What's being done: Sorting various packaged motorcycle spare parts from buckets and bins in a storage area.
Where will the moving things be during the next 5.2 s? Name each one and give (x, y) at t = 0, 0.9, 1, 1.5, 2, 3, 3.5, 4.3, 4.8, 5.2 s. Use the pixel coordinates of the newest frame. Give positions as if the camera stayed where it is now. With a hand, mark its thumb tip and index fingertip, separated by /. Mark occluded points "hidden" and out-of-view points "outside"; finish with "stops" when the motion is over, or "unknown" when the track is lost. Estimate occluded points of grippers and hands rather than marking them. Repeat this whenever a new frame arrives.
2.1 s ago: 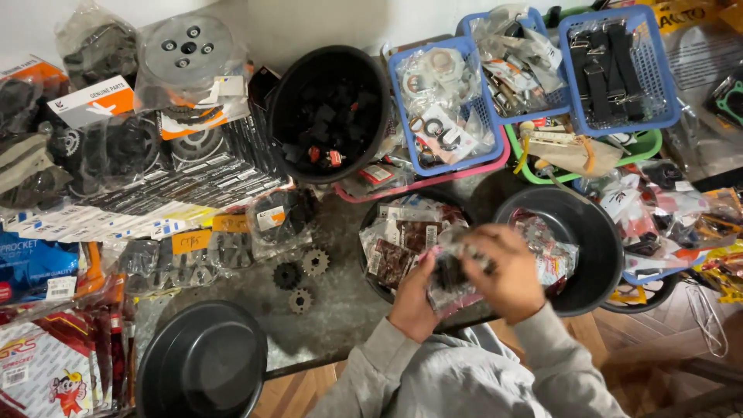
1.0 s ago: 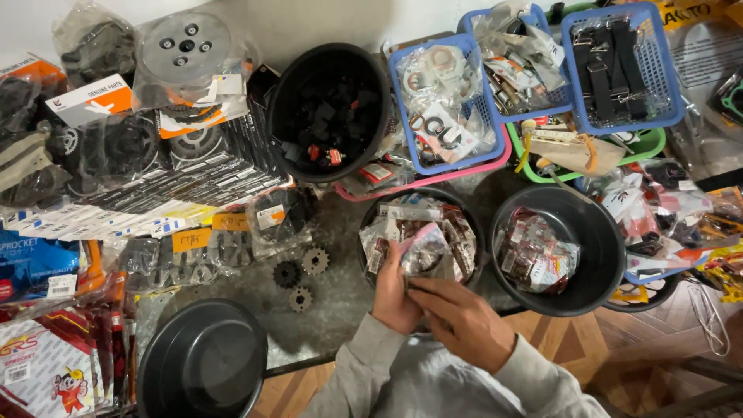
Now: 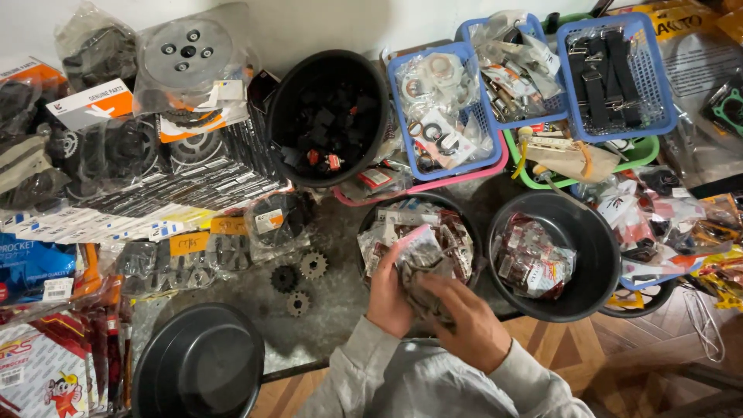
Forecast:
grey-brown wiping cloth: (427, 293) (428, 294) (430, 293) (471, 250) (477, 324) (419, 293) (434, 272) (426, 289) (453, 276) (433, 303)
red and black sprocket packet: (419, 255) (422, 252) (427, 256) (439, 278) (443, 283) (426, 250) (419, 282) (436, 265) (428, 291) (417, 269)
left hand: (398, 247)/(424, 232) (393, 244)/(419, 243) (398, 242)/(433, 235) (401, 243)/(441, 245) (429, 261)/(439, 253) (379, 260)/(406, 250) (397, 266)/(436, 254) (399, 274)/(434, 264) (396, 268)/(436, 258) (379, 263)/(426, 259)
right hand: (429, 323)/(420, 283) (423, 321)/(413, 289) (425, 316)/(412, 287) (462, 243)/(465, 221) (457, 289)/(453, 274) (419, 323)/(392, 291) (428, 290)/(427, 252) (429, 311)/(416, 271) (458, 297)/(447, 255) (439, 329)/(421, 291)

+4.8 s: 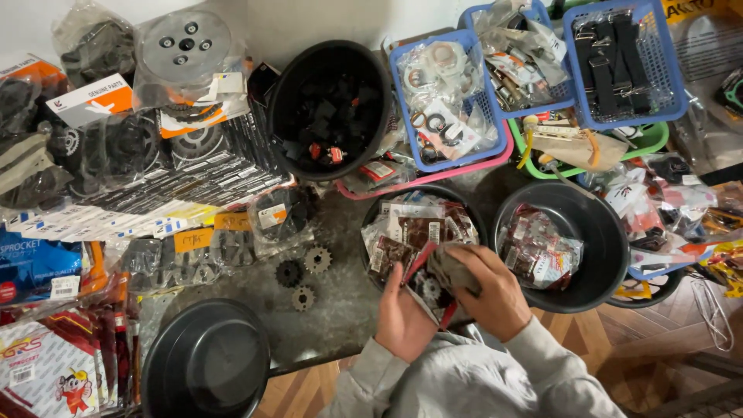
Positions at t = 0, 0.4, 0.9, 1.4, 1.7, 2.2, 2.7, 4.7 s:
grey-brown wiping cloth: (456, 271) (436, 299) (439, 274) (467, 306) (480, 312) (488, 308) (543, 273) (535, 250)
red and black sprocket packet: (431, 287) (420, 264) (428, 305) (420, 287) (424, 271) (417, 231) (414, 233) (409, 230)
left hand: (399, 264)/(439, 253) (381, 259)/(429, 254) (406, 266)/(443, 267) (407, 289)/(419, 269) (417, 275)/(421, 256) (439, 280)/(439, 243) (434, 282)/(434, 248) unknown
right hand: (461, 292)/(450, 250) (443, 324)/(424, 286) (445, 300)/(437, 257) (477, 324)/(460, 287) (487, 329)/(470, 292) (493, 323)/(484, 288) (552, 266)/(561, 249) (544, 242)/(555, 229)

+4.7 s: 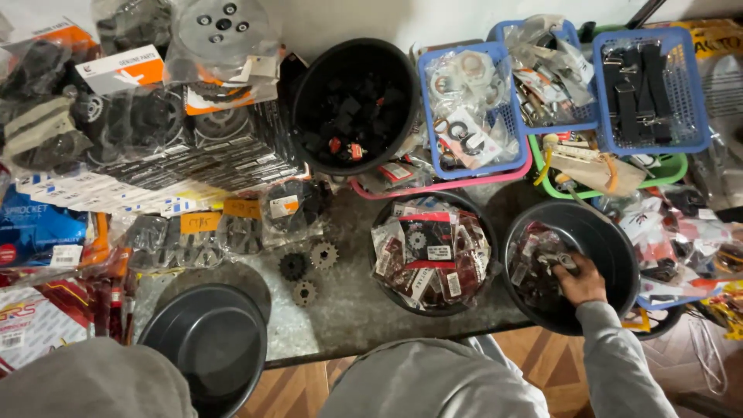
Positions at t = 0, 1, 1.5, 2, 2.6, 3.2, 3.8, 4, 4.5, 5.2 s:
grey-brown wiping cloth: (546, 274) (548, 271) (546, 273) (552, 268) (544, 278) (484, 313) (432, 310) (433, 302) (447, 271) (462, 267)
clear sprocket packet with red print: (536, 247) (536, 247) (536, 247) (539, 251) (538, 249) (439, 274) (436, 248) (455, 256) (455, 255) (477, 249)
right hand: (556, 267)/(568, 255) (556, 267)/(569, 256) (554, 266)/(565, 256) (562, 262)/(567, 251) (545, 291)/(547, 261) (499, 322)/(503, 272) (431, 349)/(421, 302) (424, 327)/(425, 284) (447, 297)/(450, 263) (456, 286)/(460, 251)

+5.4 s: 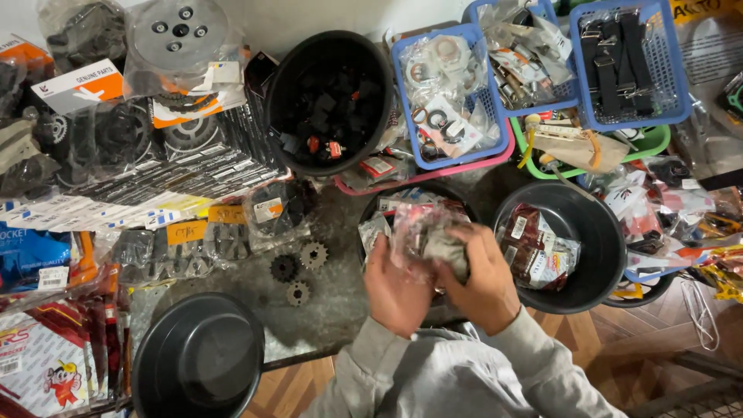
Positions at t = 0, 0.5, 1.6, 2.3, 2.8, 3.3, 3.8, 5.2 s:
grey-brown wiping cloth: (447, 248) (442, 250) (453, 247) (437, 259) (428, 272) (463, 245) (464, 252) (483, 243)
clear sprocket packet with red print: (418, 238) (435, 258) (433, 275) (437, 240) (433, 243) (445, 268) (425, 262) (423, 261)
left hand: (380, 233)/(402, 224) (397, 247)/(443, 244) (398, 251)/(437, 243) (389, 241)/(427, 246) (385, 238)/(429, 237) (400, 250)/(438, 246) (371, 235)/(431, 226) (388, 258)/(406, 241)
right hand: (435, 261)/(446, 230) (437, 271)/(437, 234) (445, 250)/(454, 220) (425, 275)/(425, 246) (422, 290)/(422, 262) (457, 248)/(465, 219) (463, 266)/(474, 237) (480, 256)/(491, 223)

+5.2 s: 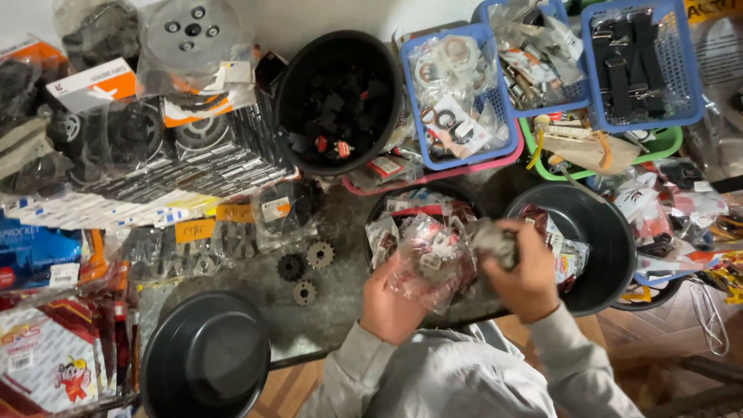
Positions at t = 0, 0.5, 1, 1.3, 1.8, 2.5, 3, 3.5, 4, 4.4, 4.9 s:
grey-brown wiping cloth: (492, 245) (497, 286) (476, 283) (469, 268) (453, 283) (474, 242) (438, 282) (478, 241) (434, 295) (480, 242) (434, 288)
clear sprocket packet with red print: (432, 262) (444, 264) (433, 258) (422, 253) (440, 238) (442, 270) (447, 247) (444, 281) (459, 257) (446, 285) (456, 258)
left hand: (397, 259)/(415, 242) (414, 257)/(436, 244) (419, 249)/(440, 233) (402, 247)/(419, 240) (398, 248)/(430, 252) (413, 250)/(449, 245) (398, 249)/(434, 257) (417, 257)/(456, 251) (413, 260)/(442, 264) (414, 259)/(458, 253) (418, 262)/(444, 253)
right hand: (489, 259)/(501, 225) (471, 274)/(475, 268) (459, 293)/(462, 280) (455, 281)/(462, 252) (419, 326)/(405, 290) (466, 250)/(481, 215) (420, 311)/(418, 275) (468, 243)/(489, 224) (423, 305)/(439, 284) (469, 252)/(483, 239) (409, 332)/(399, 313)

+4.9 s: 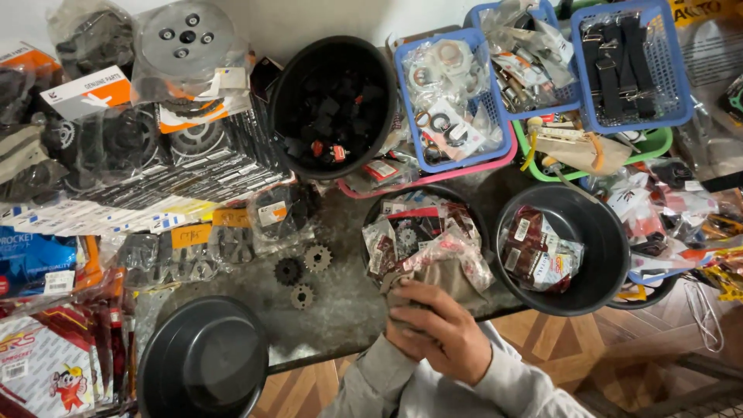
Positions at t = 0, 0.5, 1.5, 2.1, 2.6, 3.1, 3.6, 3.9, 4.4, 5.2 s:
grey-brown wiping cloth: (430, 288) (466, 241) (461, 260) (437, 339) (474, 326) (462, 339) (453, 296) (451, 286) (442, 278) (444, 268)
clear sprocket packet with red print: (450, 257) (434, 271) (437, 290) (434, 269) (420, 269) (423, 227) stops
left hand: (413, 262)/(439, 252) (397, 261)/(433, 241) (405, 267)/(444, 258) (397, 270)/(414, 261) (413, 274)/(416, 252) (420, 239)/(411, 207) (409, 240)/(400, 211) (422, 269)/(420, 238) (409, 245)/(409, 241) (400, 241)/(409, 246)
right hand: (406, 333)/(395, 314) (464, 254)/(459, 236) (445, 256)/(457, 246) (441, 312)/(433, 317) (483, 297)/(472, 305) (465, 310)/(455, 313) (487, 288)/(455, 257) (475, 288)/(461, 253) (464, 325)/(449, 259) (509, 263)/(498, 281)

